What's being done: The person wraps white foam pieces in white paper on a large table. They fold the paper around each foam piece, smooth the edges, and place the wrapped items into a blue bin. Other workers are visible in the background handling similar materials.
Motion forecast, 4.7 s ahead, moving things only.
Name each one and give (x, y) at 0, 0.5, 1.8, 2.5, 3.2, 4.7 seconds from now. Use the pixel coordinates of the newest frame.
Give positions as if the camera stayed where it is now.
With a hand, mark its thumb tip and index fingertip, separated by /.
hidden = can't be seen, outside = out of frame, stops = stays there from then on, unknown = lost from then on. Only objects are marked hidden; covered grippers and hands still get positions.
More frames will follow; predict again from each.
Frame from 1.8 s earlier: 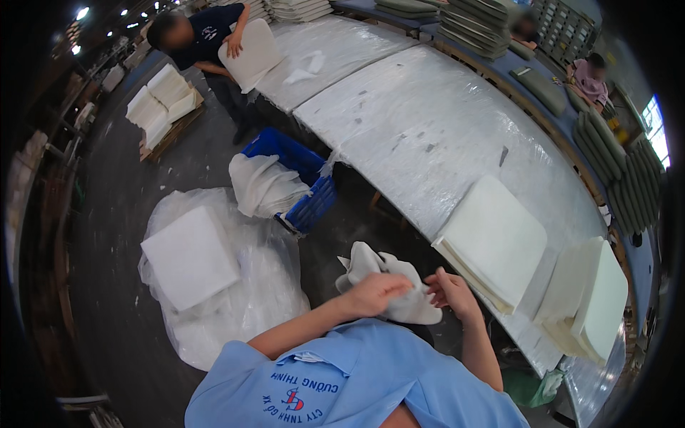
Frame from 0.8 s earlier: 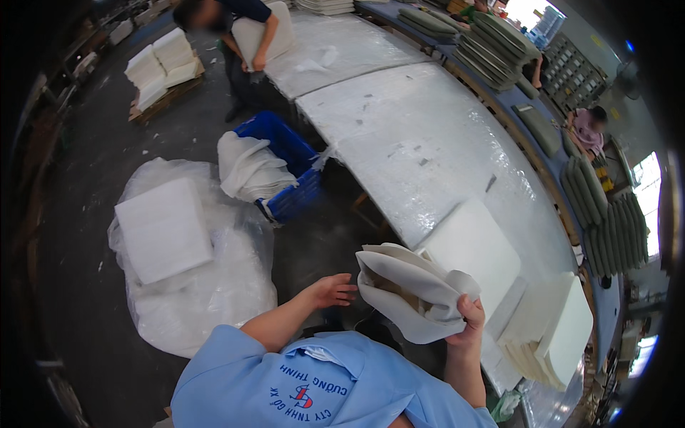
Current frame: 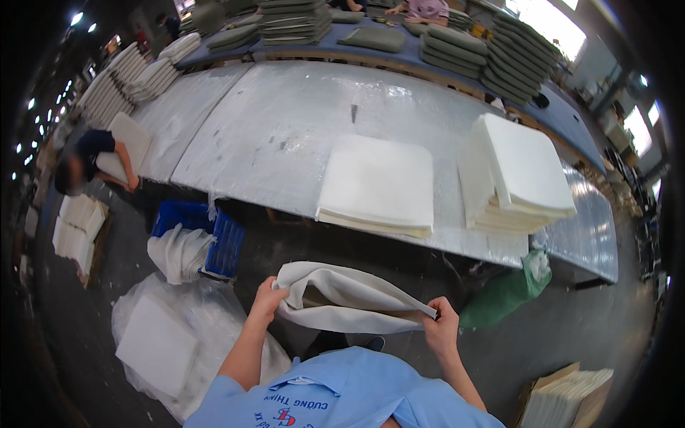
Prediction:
light grey fabric cushion cover: (351, 299) (381, 326) (387, 370) (446, 319) (522, 248) (514, 170)
left hand: (290, 291)/(287, 281) (313, 303)/(313, 296) (396, 340)/(404, 331) (408, 268)/(415, 267) (485, 137)/(495, 138) (314, 159)/(315, 163)
right hand: (423, 312)/(428, 311) (458, 328)/(462, 322) (422, 424)/(421, 427) (516, 370)/(507, 363) (621, 311)/(613, 302) (442, 176)/(435, 182)

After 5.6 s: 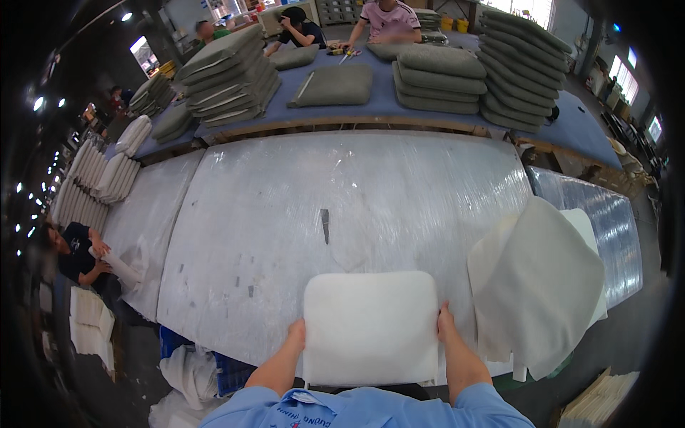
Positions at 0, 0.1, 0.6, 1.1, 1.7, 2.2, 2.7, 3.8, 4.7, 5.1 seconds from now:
light grey fabric cushion cover: (538, 287) (538, 287) (538, 287) (538, 287) (538, 287) (538, 287) (538, 287) (530, 267) (478, 303) (443, 305)
white square foam cushion: (370, 327) (370, 327) (382, 322) (368, 363) (377, 367) (381, 374) (385, 375) (370, 368) (361, 386) (358, 388)
left hand: (311, 312)/(317, 316) (305, 314)/(315, 315) (285, 304)/(296, 302) (285, 322)/(294, 331) (379, 400)/(399, 361) (370, 390)/(389, 362) (375, 393)/(394, 367) (388, 385)/(401, 355) (390, 401)/(407, 378) (390, 405)/(410, 373)
right hand: (445, 298)/(431, 307) (449, 298)/(434, 305) (492, 319)/(471, 303) (474, 343)/(454, 340) (470, 341)/(445, 335) (483, 349)/(449, 339) (479, 349)/(458, 341) (559, 225)/(561, 219) (564, 260)/(560, 227) (501, 306)/(495, 271)

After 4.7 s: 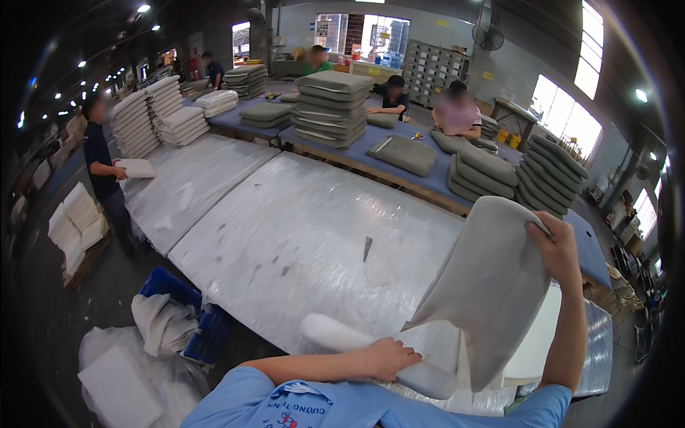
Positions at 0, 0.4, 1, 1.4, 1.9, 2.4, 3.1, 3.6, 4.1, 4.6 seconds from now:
light grey fabric cushion cover: (487, 284) (471, 270) (456, 290) (454, 291) (463, 276) (489, 266) (482, 256) (465, 256) (485, 272) (472, 325)
left hand: (393, 379)/(415, 359) (397, 378)/(419, 354) (438, 254)/(438, 246) (474, 262)/(478, 254) (385, 260)/(380, 249) (419, 277)/(424, 290) (374, 240)/(381, 231) (364, 214)/(392, 217) (387, 233)/(409, 237) (421, 280)/(439, 292)
right hand: (531, 226)/(530, 217) (507, 232)/(504, 221) (490, 255)/(493, 238) (488, 263)/(490, 260) (541, 214)/(542, 216) (565, 195)/(564, 195) (585, 201)/(580, 208) (573, 218)/(568, 220) (595, 265)/(596, 262) (507, 287)/(500, 287)

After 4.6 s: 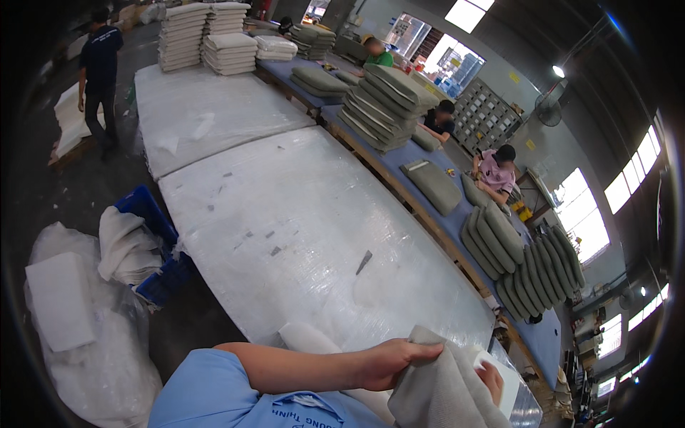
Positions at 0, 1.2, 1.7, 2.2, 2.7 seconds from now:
light grey fabric cushion cover: (444, 387) (394, 402) (364, 405) (345, 378) (345, 371)
left hand: (441, 346)/(445, 358) (346, 367)/(357, 366) (317, 367)/(332, 369) (289, 343)/(298, 349) (286, 334)/(292, 346)
right hand: (490, 366)/(483, 362) (357, 341)/(353, 349) (337, 346)/(337, 351) (316, 320)/(326, 327) (315, 319)/(323, 329)

